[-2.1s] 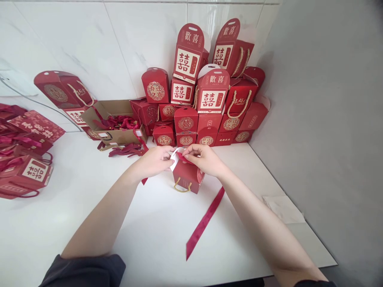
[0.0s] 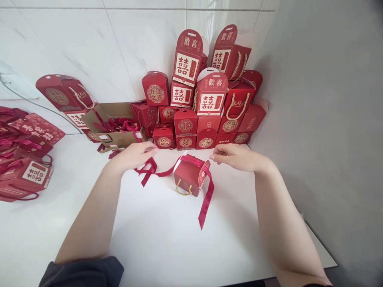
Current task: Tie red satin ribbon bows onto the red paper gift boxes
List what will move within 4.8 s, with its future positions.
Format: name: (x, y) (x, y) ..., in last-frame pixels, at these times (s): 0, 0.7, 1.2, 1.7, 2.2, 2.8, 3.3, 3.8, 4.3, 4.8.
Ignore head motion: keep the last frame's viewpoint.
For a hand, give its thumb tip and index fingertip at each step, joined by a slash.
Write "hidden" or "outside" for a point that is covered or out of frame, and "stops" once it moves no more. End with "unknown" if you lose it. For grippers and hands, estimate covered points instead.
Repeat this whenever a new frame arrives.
red paper gift box with gold rope handles: (190, 175) (188, 177) (184, 173) (182, 173) (211, 200) (213, 210) (213, 210) (215, 213) (212, 205) (212, 198)
red satin ribbon: (200, 166) (193, 166) (185, 158) (197, 156) (213, 184) (214, 155) (212, 159) (219, 161) (239, 156) (243, 148)
left hand: (159, 152)/(159, 152) (184, 172)/(175, 169) unknown
right hand: (211, 159)/(217, 166) (203, 174)/(203, 173) (212, 151)/(221, 156) (244, 119)/(252, 121) (273, 106)/(271, 108) (223, 134)/(217, 134) (223, 136)/(216, 136) (226, 138)/(224, 141) (255, 124)/(251, 133) (262, 121)/(255, 133)

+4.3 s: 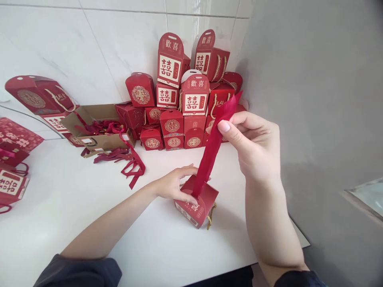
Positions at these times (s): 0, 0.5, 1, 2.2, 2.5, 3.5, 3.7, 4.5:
red paper gift box with gold rope handles: (197, 202) (197, 195) (194, 190) (192, 186) (191, 186) (189, 189) (189, 188) (192, 183)
red satin ribbon: (211, 151) (214, 144) (210, 144) (208, 139) (194, 169) (192, 170) (200, 168) (187, 183)
left hand: (198, 208)/(211, 179) (198, 201)/(207, 177) (199, 192)/(198, 174) (199, 183)/(197, 182) (198, 183)/(199, 180) (195, 183)/(194, 183) (195, 178)/(196, 181) (195, 180)/(187, 185)
right hand: (221, 122)/(221, 130) (226, 119)/(224, 130) (222, 119)/(220, 128) (219, 114)/(217, 121) (204, 147)/(201, 154) (196, 168)/(193, 170) (209, 159)/(206, 163) (162, 220)/(156, 218)

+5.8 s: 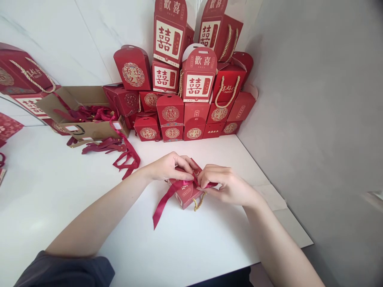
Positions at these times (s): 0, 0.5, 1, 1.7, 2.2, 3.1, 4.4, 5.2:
red paper gift box with gold rope handles: (189, 187) (187, 185) (190, 188) (195, 182) stops
red satin ribbon: (181, 184) (182, 183) (194, 182) stops
left hand: (192, 179)/(195, 179) (191, 180)/(195, 178) (191, 182)/(194, 182) (192, 169)/(195, 170) stops
right hand: (203, 188)/(205, 194) (208, 189)/(207, 203) (201, 173)/(201, 167) (202, 168)/(195, 167) (204, 167)/(201, 166) (205, 166)/(202, 167) (199, 171)/(195, 171) (204, 167)/(199, 167)

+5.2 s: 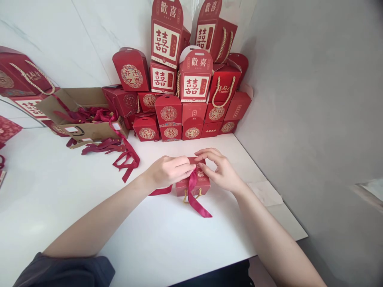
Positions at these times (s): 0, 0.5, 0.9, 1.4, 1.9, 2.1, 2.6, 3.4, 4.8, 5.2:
red satin ribbon: (193, 179) (194, 180) (194, 181) (194, 180) (195, 180) (194, 179) (194, 175) (200, 168) (194, 170) (194, 169)
left hand: (191, 169)/(195, 168) (191, 169)/(195, 168) (191, 169)/(194, 168) (191, 169)/(195, 167) (191, 169)/(195, 168) (191, 169)/(193, 168) (191, 169)/(195, 168) (191, 169)/(194, 168) (184, 173)/(184, 166) (181, 171)/(175, 167)
right hand: (202, 165)/(196, 164) (197, 168)/(193, 167) (204, 164)/(201, 163) (202, 166)/(197, 158) (207, 159)/(203, 152) (202, 165)/(196, 154) (202, 162)/(199, 161) (223, 161)/(214, 157) (211, 166)/(216, 174) (211, 161)/(214, 177)

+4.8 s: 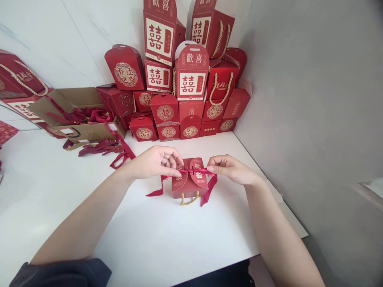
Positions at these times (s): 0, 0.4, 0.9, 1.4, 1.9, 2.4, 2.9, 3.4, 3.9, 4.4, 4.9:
left hand: (181, 175)/(181, 167) (178, 172)/(172, 168) (179, 181)/(168, 182) (181, 177)/(167, 180) (185, 176)/(166, 176) (194, 192)/(187, 169) (186, 191)/(182, 159) (176, 185)/(163, 186) (177, 174)/(171, 181) (168, 179)/(164, 183) (181, 174)/(184, 178)
right hand: (208, 167)/(214, 174) (209, 162)/(212, 177) (193, 169)/(205, 172) (194, 173)/(207, 173) (195, 177)/(204, 173) (196, 178)/(201, 172) (199, 169)/(209, 173) (201, 167)/(210, 176) (201, 167)/(209, 177) (202, 173)/(214, 179) (200, 173)/(212, 178)

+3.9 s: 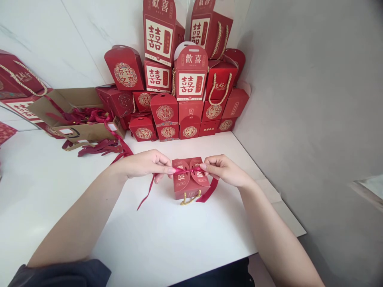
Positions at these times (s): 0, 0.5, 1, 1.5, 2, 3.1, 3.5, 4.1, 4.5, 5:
red paper gift box with gold rope handles: (190, 179) (189, 179) (188, 180) (186, 182) (185, 181) (183, 184) stops
red satin ribbon: (191, 171) (187, 173) (190, 172) (188, 170) (185, 174) (185, 173) (187, 171) (188, 172) (183, 171) (182, 171)
left hand: (176, 174)/(171, 180) (168, 179)/(164, 182) (181, 173)/(184, 177) (186, 169)/(187, 171) (162, 181)/(161, 178) (177, 176)/(180, 178) (183, 175)/(186, 172) (186, 177)/(188, 170) (189, 172)/(186, 176) (187, 168)/(180, 168)
right hand: (201, 166)/(208, 177) (201, 172)/(213, 178) (199, 172)/(212, 177) (200, 171)/(206, 177) (202, 162)/(208, 177) (197, 172)/(205, 178) (197, 171)/(205, 178) (199, 174)/(191, 177) (189, 173)/(185, 167) (190, 168)/(191, 169)

